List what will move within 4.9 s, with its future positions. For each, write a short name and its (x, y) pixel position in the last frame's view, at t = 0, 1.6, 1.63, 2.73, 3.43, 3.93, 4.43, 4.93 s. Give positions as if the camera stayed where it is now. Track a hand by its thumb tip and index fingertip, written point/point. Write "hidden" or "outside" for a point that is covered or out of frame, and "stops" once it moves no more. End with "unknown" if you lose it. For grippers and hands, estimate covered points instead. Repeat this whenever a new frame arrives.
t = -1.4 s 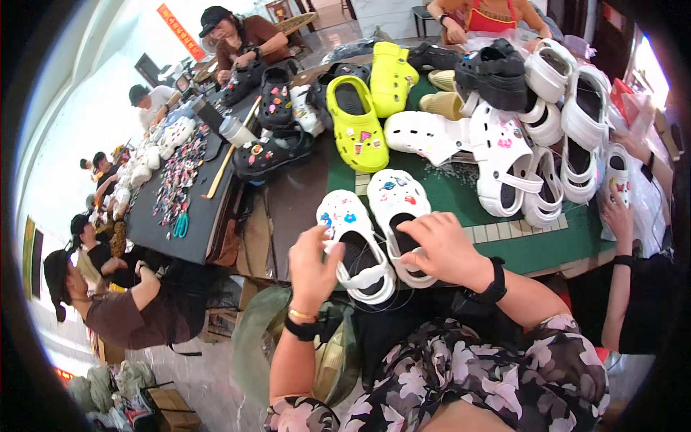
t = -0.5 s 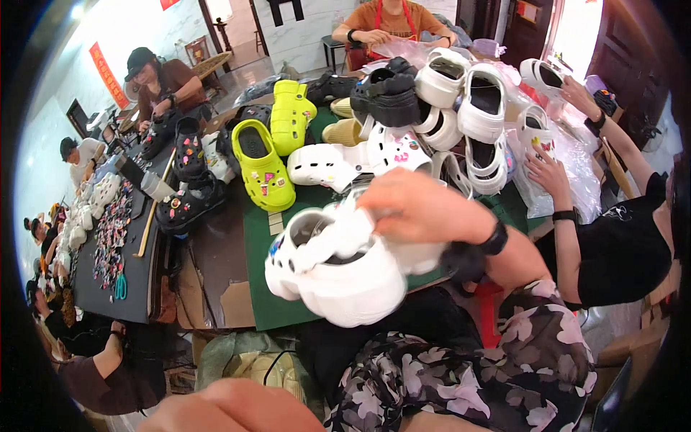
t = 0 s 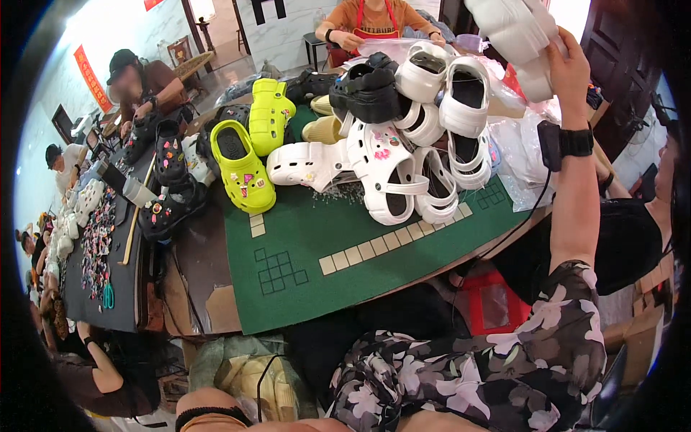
lime green clog with blue and black charms: (269, 113) (269, 113) (269, 113) (270, 164) (288, 282) (291, 308) (273, 286) (266, 279)
lime green clog with pink charms: (242, 166) (242, 166) (242, 166) (231, 183) (288, 234) (279, 248) (300, 240) (296, 241)
clear plastic bag: hidden hidden hidden hidden hidden hidden (273, 270) (262, 278)
left hand: outside/(295, 424) (272, 303)/(265, 297) (272, 303)/(265, 297) (275, 300)/(268, 294) (283, 315)/(293, 301) (272, 334)/(252, 323) (238, 295)/(232, 285) (302, 314)/(291, 289)
right hand: (547, 41)/(552, 27) (302, 108)/(308, 91) (303, 107)/(310, 90) (242, 159)/(242, 159) (288, 238)/(298, 245) (316, 240)/(308, 212) (341, 276)/(346, 262) (321, 279)/(323, 266)

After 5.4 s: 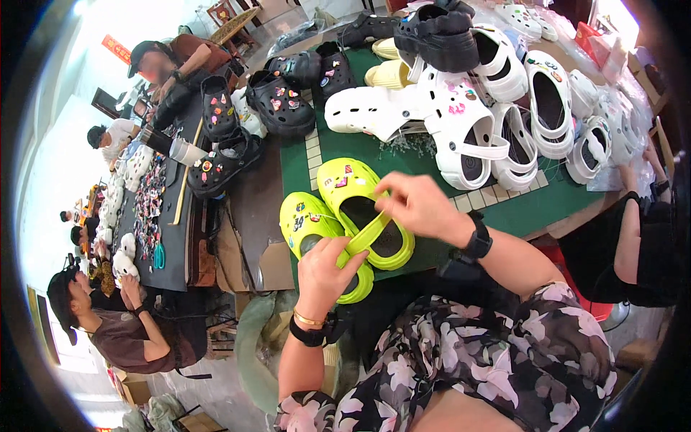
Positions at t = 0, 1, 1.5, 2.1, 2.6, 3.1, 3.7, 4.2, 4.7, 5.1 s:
lime green clog with blue and black charms: (322, 240) (315, 243) (315, 243) (315, 243) (315, 243) (315, 243) (322, 245) (328, 258) (324, 258) (335, 257)
clear plastic bag: (317, 240) (313, 246) (313, 246) (313, 246) (313, 246) (313, 246) hidden hidden (345, 271) (522, 157)
thin clear plastic loop tie: hidden hidden hidden (378, 291) (364, 302) (375, 279) (337, 275) hidden hidden hidden
left hand: (365, 254)/(349, 239) (363, 253)/(354, 233) (367, 262)/(360, 237) (371, 304)/(376, 301) (362, 305)/(366, 288) (299, 282)/(295, 272) (318, 242)/(311, 239) (337, 257)/(342, 246) (350, 263)/(325, 231) (337, 264)/(320, 235)
right hand: (384, 206)/(381, 193) (409, 153)/(412, 153) (454, 311)/(458, 307) (382, 279)/(374, 273) (364, 321)/(355, 318) (384, 293)/(389, 293) (356, 280)/(355, 277) (347, 270)/(340, 250) (362, 270)/(368, 266) (576, 138)/(568, 131)

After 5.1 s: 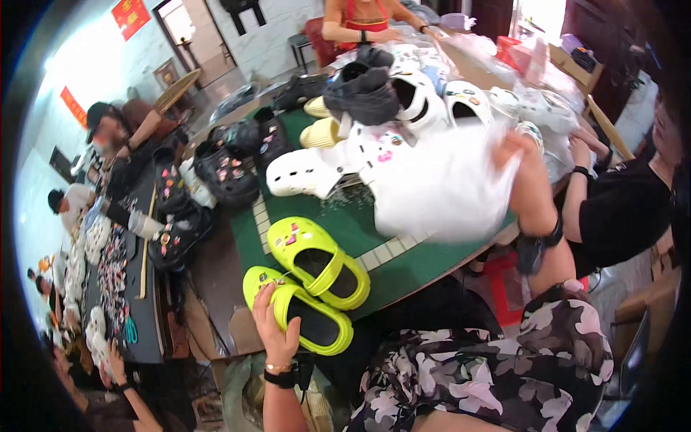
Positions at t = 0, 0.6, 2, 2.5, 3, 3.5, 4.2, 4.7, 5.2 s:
thin clear plastic loop tie: hidden hidden hidden hidden hidden hidden (330, 341) (337, 295) (307, 256)
left hand: (300, 316)/(280, 293) (303, 310)/(288, 290) (294, 306)/(296, 301) (294, 306)/(297, 302) (293, 309)/(298, 308) (299, 311)/(290, 312) (243, 314)/(252, 316) (242, 319)/(248, 325) (262, 309)/(259, 309)
right hand: (495, 153)/(486, 149) (403, 237)/(384, 222) (310, 333)/(307, 331) (308, 337)/(302, 337) (307, 336)/(304, 340) (313, 336)/(308, 338) (352, 335)/(343, 333) (349, 301)/(344, 295) (328, 244)/(314, 237)

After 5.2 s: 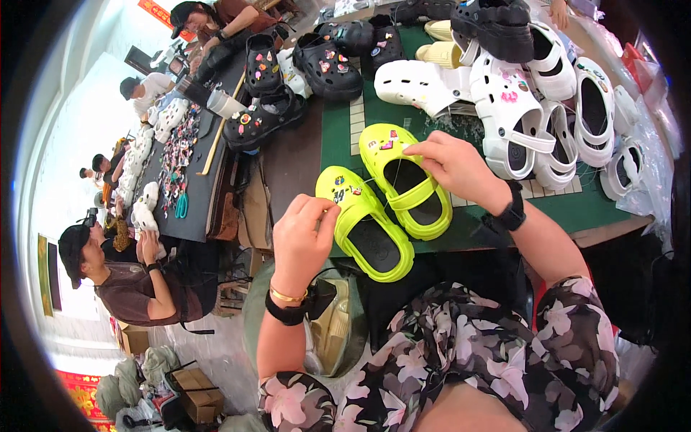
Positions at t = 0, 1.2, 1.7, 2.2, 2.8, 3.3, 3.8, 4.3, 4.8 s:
thin clear plastic loop tie: (399, 168) hidden (423, 181) (382, 172) (372, 184) (367, 199) (367, 201) stops
left hand: (333, 210)/(330, 209) (393, 192)/(400, 173) (395, 192)/(396, 191) (339, 185)/(356, 171) (341, 195)/(348, 178) (347, 204)/(354, 195) (348, 203)/(358, 199) (350, 204)/(360, 200) (355, 206)/(359, 203)
right hand: (425, 164)/(412, 152) (425, 220)/(417, 212) (437, 191)/(433, 183) (423, 160)/(410, 162) (401, 183)/(397, 179) (378, 203)/(381, 199) (377, 205)/(378, 200) (377, 204)/(379, 201) (376, 207)/(379, 206)

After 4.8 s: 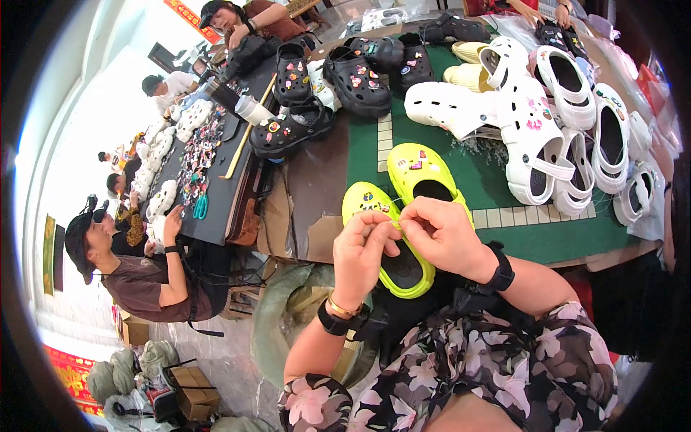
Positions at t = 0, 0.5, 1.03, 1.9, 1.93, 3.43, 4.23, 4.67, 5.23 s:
lime green clog with blue and black charms: (388, 240) (388, 240) (388, 240) (388, 240) (388, 240) (400, 235) (594, 65) stops
lime green clog with pink charms: (426, 189) (426, 189) (429, 187) (431, 190) (430, 190) (427, 169) (623, 93) (631, 109) (639, 133)
left hand: (385, 223)/(388, 220) (392, 229)/(393, 224) (285, 213)/(286, 210) (336, 228)/(340, 234) (336, 228)/(340, 235) (329, 218)/(334, 215) (343, 216)/(343, 211) (344, 220)/(344, 214) (352, 227)/(352, 221)
right hand: (406, 225)/(408, 224) (406, 227)/(408, 227) (425, 232)/(430, 216) (421, 274)/(445, 245) (420, 274)/(444, 243) (420, 213)/(427, 203) (606, 54)/(607, 42) outside (350, 29)/(346, 10)

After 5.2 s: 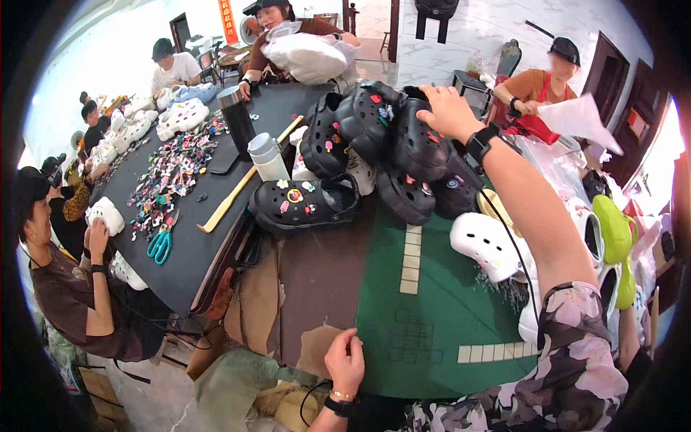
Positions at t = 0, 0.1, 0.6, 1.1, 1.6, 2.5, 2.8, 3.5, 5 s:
black clog with red charms: (421, 135) (428, 141) (425, 148) (442, 280) (393, 347) (397, 348) (400, 351) (405, 358) (409, 353)
black clog with green, white and red charms: (369, 119) (369, 120) (366, 118) (378, 211) (413, 307) (442, 305) (444, 313) (451, 324) (451, 324)
left hand: (354, 339)/(354, 332) (356, 342)/(356, 335) (364, 339)/(363, 332) (458, 376)/(406, 339) (331, 340)/(312, 324) (419, 386)/(415, 355) (411, 376)/(410, 344) (447, 337)/(449, 297) (463, 398)/(477, 382)
right hand: (420, 115)/(424, 90) (409, 108)/(414, 84) (396, 113)/(404, 98) (440, 204)/(457, 194) (444, 329)/(436, 308) (457, 357)/(457, 344) (453, 367)/(453, 360) (481, 336)/(484, 327) (478, 409)/(472, 410)

